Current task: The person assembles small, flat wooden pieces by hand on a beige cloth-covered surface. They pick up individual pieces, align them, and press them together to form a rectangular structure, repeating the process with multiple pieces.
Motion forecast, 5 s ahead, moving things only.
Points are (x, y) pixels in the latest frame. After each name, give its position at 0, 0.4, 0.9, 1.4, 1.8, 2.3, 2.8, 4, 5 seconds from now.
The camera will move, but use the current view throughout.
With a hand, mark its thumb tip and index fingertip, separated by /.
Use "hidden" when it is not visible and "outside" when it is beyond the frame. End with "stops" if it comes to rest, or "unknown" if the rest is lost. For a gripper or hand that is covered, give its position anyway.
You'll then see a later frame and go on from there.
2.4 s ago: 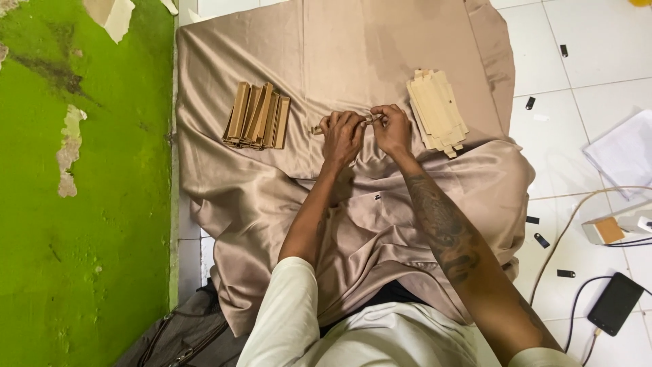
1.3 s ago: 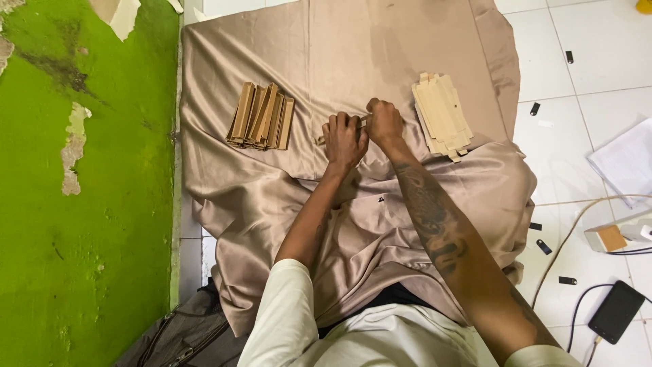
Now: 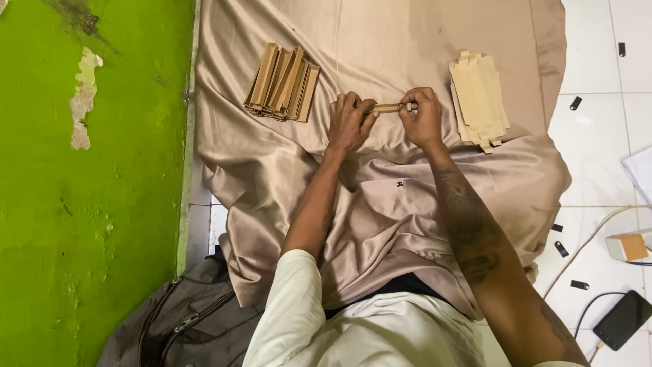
folded brown cardboard box: (379, 108) (377, 109) (376, 108) (368, 110) (366, 109) (362, 111) (362, 110) (376, 108) (378, 115)
left hand: (375, 116)/(373, 105) (377, 113)/(373, 103) (378, 112)/(373, 101) (380, 115)/(387, 107) (379, 112)/(381, 109) (379, 113)/(379, 103) (379, 113)/(380, 104) (364, 119)/(363, 112) (360, 118)/(358, 118)
right hand: (401, 108)/(402, 102) (401, 103)/(402, 101) (403, 103)/(401, 103) (398, 112)/(395, 109) (395, 111)/(391, 107) (396, 105)/(403, 86) (400, 105)/(397, 102) (399, 113)/(399, 96) (390, 116)/(391, 107)

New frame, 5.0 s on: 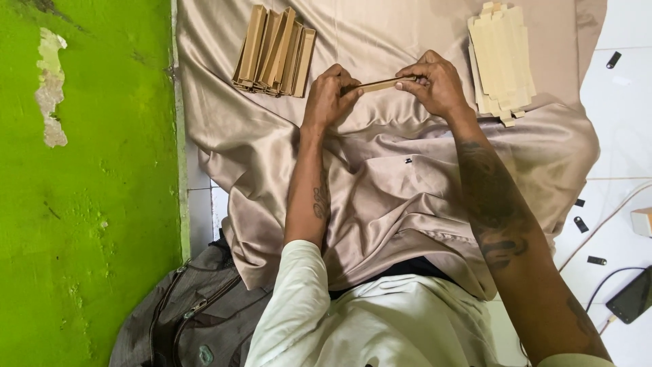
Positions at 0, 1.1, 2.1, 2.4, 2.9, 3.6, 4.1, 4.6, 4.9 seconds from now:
folded brown cardboard box: (382, 85) (299, 49) stops
cream cardboard box blank: hidden hidden (499, 64) (494, 60) (397, 73) (400, 71) (400, 71) (400, 75) (416, 91)
left hand: (362, 89)/(360, 87) (305, 66)/(295, 58) (367, 81)/(369, 80) (373, 77)/(363, 46) (374, 89)/(369, 85) (380, 90)/(379, 85) (386, 105)/(382, 82) (404, 95)/(393, 90) (406, 92)/(406, 95)
right hand: (396, 84)/(397, 73) (406, 72)/(411, 58) (496, 53)/(508, 80) (505, 32)/(500, 41) (416, 93)/(421, 81) (406, 98)/(396, 86) (411, 100)/(414, 83) (397, 141)/(404, 107) (433, 119)/(420, 93)

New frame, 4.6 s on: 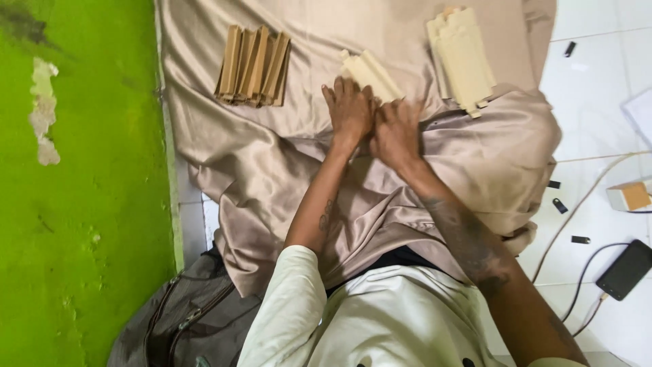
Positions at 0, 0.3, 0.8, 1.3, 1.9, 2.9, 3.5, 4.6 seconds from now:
cream cardboard box blank: (371, 81) (386, 94) (375, 98) (373, 90) (372, 88) (367, 84) (367, 86) (371, 90)
left hand: (377, 99)/(367, 95) (378, 96)/(379, 99) (366, 113)/(360, 109) (358, 95)/(354, 97) (363, 130)/(351, 104) (356, 94)/(353, 92) (359, 99)/(357, 92) (356, 104)/(357, 94)
right hand: (375, 142)/(378, 110) (405, 118)/(389, 95) (387, 112)/(385, 93) (384, 97)/(397, 104) (392, 112)/(394, 91) (384, 85)/(383, 88) (375, 102)/(374, 89) (384, 96)/(387, 95)

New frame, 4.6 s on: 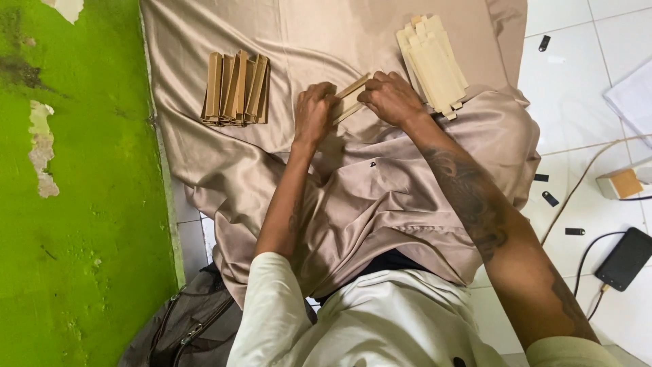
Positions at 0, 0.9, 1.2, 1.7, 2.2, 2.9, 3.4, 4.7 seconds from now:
cream cardboard box blank: (349, 99) (338, 93) (339, 93) (339, 91) (337, 90) (344, 86) (342, 84) (340, 99)
left hand: (337, 113)/(337, 103) (331, 106)/(330, 104) (328, 105)/(331, 98) (310, 92)/(317, 97) (334, 112)/(329, 93) (343, 110)/(325, 95) (346, 106)/(324, 91) (325, 98)/(326, 100)
right hand: (362, 103)/(365, 102) (351, 96)/(352, 96) (352, 95)/(356, 97) (351, 91)/(357, 88) (345, 106)/(340, 93) (350, 106)/(358, 83) (363, 109)/(358, 82) (355, 89)/(352, 90)

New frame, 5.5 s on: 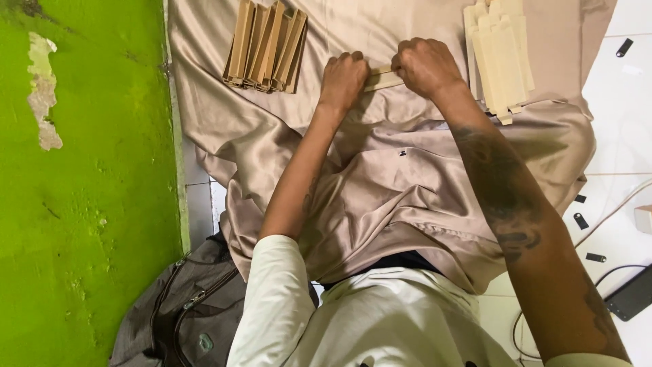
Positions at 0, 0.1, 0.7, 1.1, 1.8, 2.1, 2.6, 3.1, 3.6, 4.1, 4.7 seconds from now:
left hand: (359, 72)/(360, 77) (352, 80)/(358, 77) (367, 91)/(365, 89) (369, 102)/(367, 93) (364, 80)/(362, 77) (364, 92)/(361, 83) (384, 83)/(366, 67) (378, 98)/(385, 82) (379, 126)/(383, 94) (377, 108)/(385, 98) (383, 101)/(390, 79)
right hand: (400, 67)/(399, 72) (391, 73)/(403, 76) (395, 81)/(395, 80) (394, 96)/(394, 83) (391, 72)/(395, 72) (384, 84)/(387, 77) (395, 77)/(387, 51) (390, 79)/(387, 65) (395, 118)/(388, 89) (395, 108)/(388, 91) (386, 97)/(379, 71)

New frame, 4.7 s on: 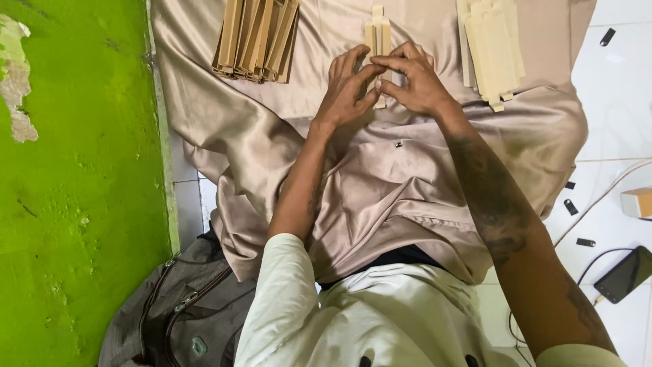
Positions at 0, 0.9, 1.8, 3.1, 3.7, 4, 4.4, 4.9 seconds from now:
cream cardboard box blank: (378, 56) (376, 62) (367, 68) stops
left hand: (377, 91)/(384, 69) (368, 75)/(368, 60) (356, 72)/(347, 30) (356, 73)/(352, 31) (356, 73)/(349, 31) (364, 59)/(350, 31) (365, 60)/(347, 33) (366, 60)/(353, 48)
right hand: (380, 86)/(373, 61) (389, 70)/(383, 29) (375, 65)/(374, 15) (375, 63)/(367, 25) (375, 65)/(363, 22) (374, 65)/(369, 22) (374, 64)/(370, 37) (372, 62)/(369, 39)

